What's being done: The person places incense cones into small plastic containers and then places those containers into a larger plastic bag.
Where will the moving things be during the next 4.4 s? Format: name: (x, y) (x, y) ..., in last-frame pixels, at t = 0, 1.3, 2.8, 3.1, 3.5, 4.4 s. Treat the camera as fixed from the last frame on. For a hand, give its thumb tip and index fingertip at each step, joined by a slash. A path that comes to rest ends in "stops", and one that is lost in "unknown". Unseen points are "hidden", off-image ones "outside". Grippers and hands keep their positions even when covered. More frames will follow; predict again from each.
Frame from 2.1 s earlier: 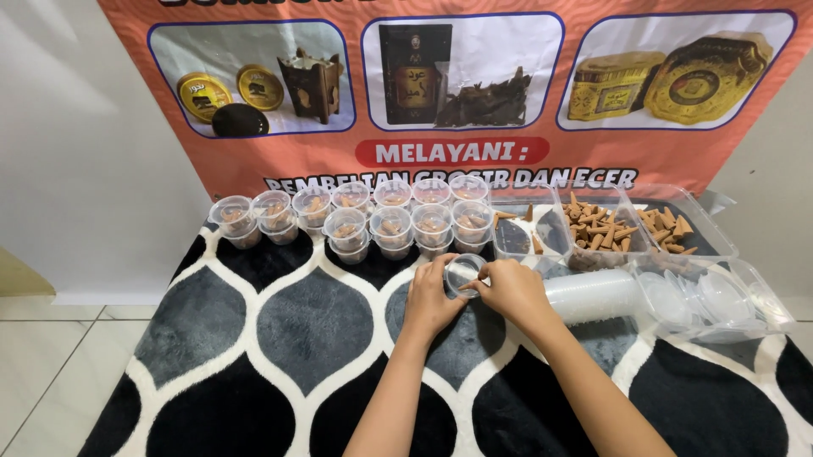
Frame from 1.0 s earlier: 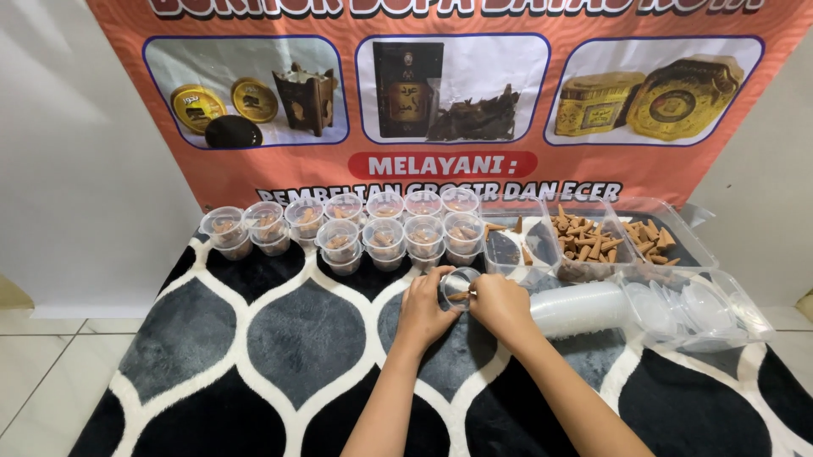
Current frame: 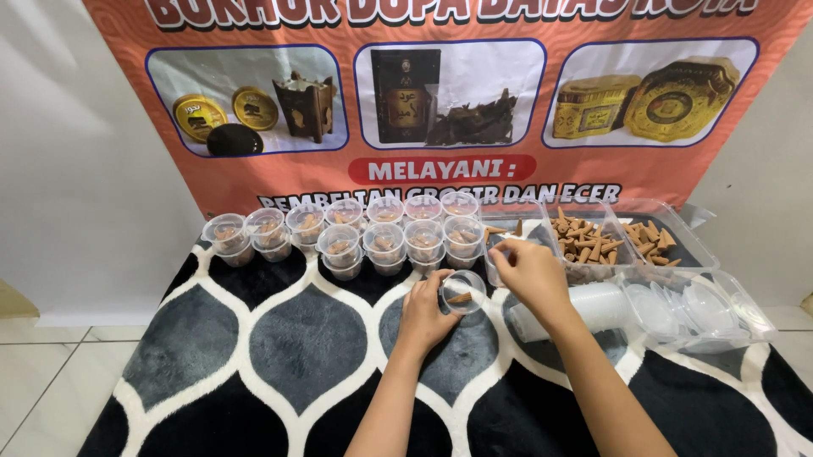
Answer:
brown incense cone: (518, 228) (518, 228) (518, 242) (518, 234) (474, 260) hidden
right hand: (492, 256)/(490, 257) (500, 262)/(517, 258) (516, 252)/(512, 250) (515, 240)/(509, 236) (472, 263)/(466, 266) (461, 296)/(457, 297)

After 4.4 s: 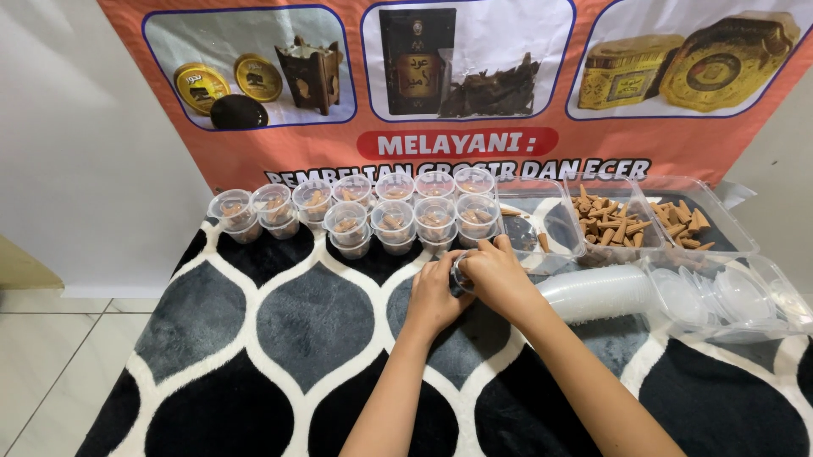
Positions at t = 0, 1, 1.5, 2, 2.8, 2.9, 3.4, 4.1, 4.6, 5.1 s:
right hand: (474, 277)/(470, 279) (468, 274)/(467, 280) (509, 237)/(496, 235) (537, 232)/(533, 226) (546, 248)/(534, 237) (545, 249)/(535, 239) (547, 255)/(529, 247) (540, 250)/(531, 235) (533, 238)/(534, 236) (536, 239)/(534, 234)

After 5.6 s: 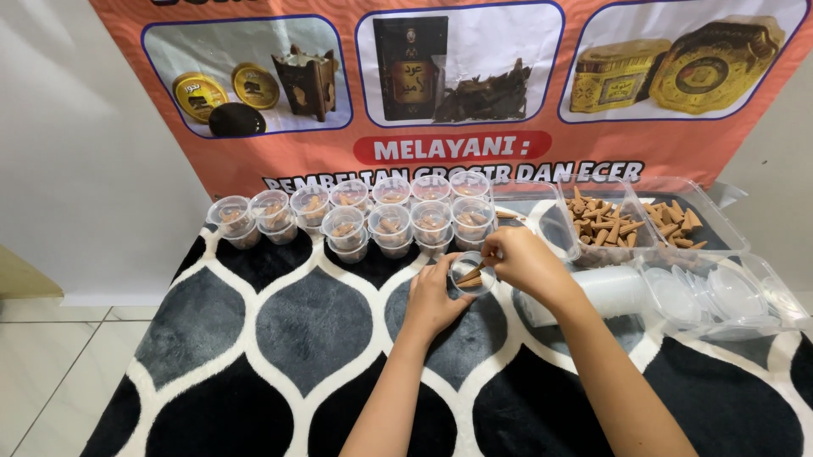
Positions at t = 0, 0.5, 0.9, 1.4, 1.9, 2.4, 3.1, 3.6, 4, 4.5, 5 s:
small clear plastic cup: (473, 274) (462, 278) (461, 277) (454, 278) (456, 280) (471, 275) stops
brown incense cone: (481, 265) (464, 275) stops
right hand: (487, 263)/(485, 264) (478, 271)/(471, 275) (479, 272)/(470, 273) (470, 270)/(462, 271) (470, 276)/(468, 278) (513, 218)/(510, 216) (494, 237)/(494, 222) (503, 238)/(505, 221) (495, 232)/(494, 224) (504, 222)/(512, 225) (522, 230)/(526, 232)

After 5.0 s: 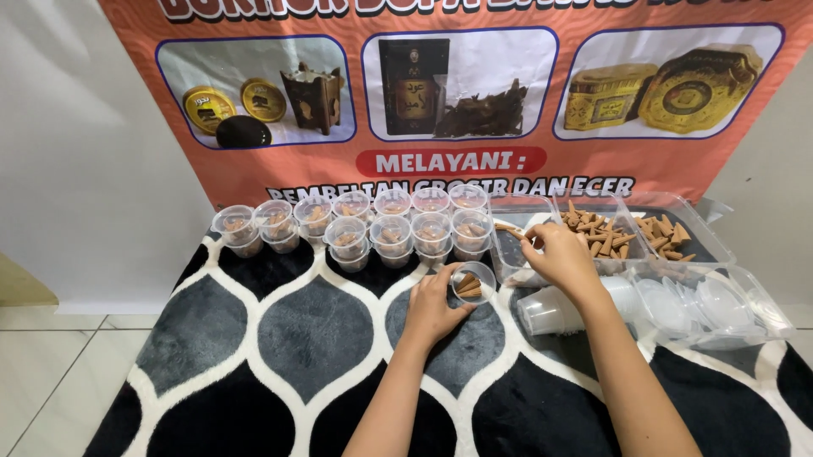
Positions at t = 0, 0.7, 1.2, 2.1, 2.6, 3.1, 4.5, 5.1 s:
brown incense cone: (518, 235) (472, 279) (468, 283) (463, 287) (466, 285) (467, 284) (466, 281) hidden
brown incense cone: (504, 227) (504, 227) (504, 227) (504, 227) (504, 227) (504, 227) (505, 225) (473, 280)
right hand: (521, 241)/(525, 243) (484, 284)/(487, 279) (476, 285)/(474, 279) (472, 279)/(465, 281) (474, 268)/(470, 270) (520, 225)/(510, 225) (515, 234)/(507, 236) (487, 286)/(483, 286)

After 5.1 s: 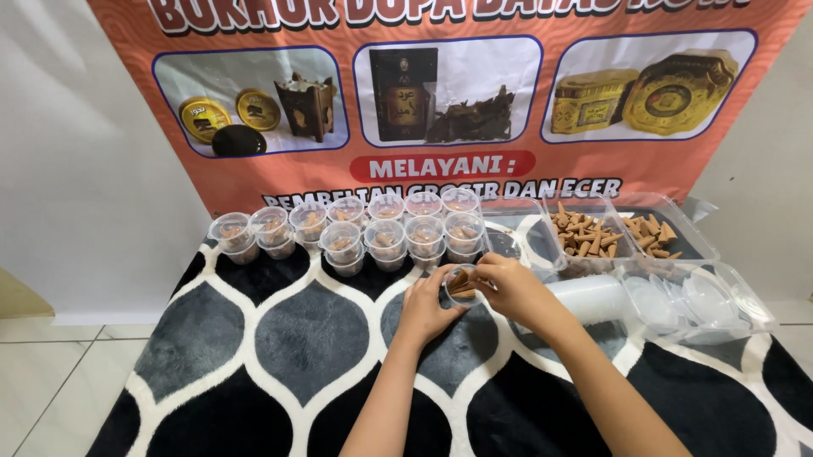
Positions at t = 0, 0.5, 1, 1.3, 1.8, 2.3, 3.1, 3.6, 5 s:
small clear plastic cup: (462, 287) (459, 285) (464, 287) (461, 287) (462, 286) (464, 291) (465, 289) (471, 290) (472, 310)
round clear plastic lid: hidden hidden hidden hidden hidden (660, 275) (565, 295) (474, 288) (473, 303)
left hand: (467, 309)/(456, 267) (466, 309)/(455, 269) (468, 308)/(459, 271) (469, 311)/(454, 268) (470, 312)/(456, 269) (470, 313)/(458, 271) (471, 312)/(456, 272) (482, 314)/(461, 273) (475, 285)/(482, 282)
right hand: (479, 288)/(475, 287) (459, 300)/(460, 300) outside outside (642, 283)/(656, 273) (658, 270)/(664, 270) (552, 278)/(549, 279) (494, 311)/(485, 310) (482, 308)/(486, 280)

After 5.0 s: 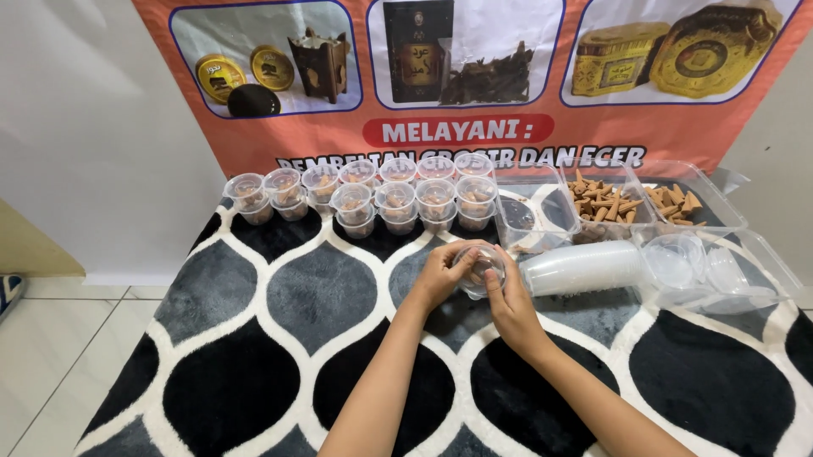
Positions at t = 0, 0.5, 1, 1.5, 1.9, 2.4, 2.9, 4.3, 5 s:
round clear plastic lid: (480, 267) (487, 268) (488, 272) (486, 274) (485, 274) (489, 269) (482, 265) (480, 270) (462, 267)
left hand: (482, 248)/(490, 246) (485, 249)/(491, 238) (495, 249)/(500, 245) (495, 252)/(500, 248) (497, 255)/(500, 249) (495, 269)/(487, 246) (478, 245)/(483, 241) (486, 254)/(487, 249) (486, 259)/(480, 240)
right hand: (488, 270)/(494, 245) (497, 263)/(490, 247) (502, 258)/(490, 252) (495, 257)/(483, 250) (498, 258)/(489, 251) (513, 255)/(494, 251) (496, 265)/(495, 255) (488, 258)/(483, 259) (469, 283)/(473, 264)

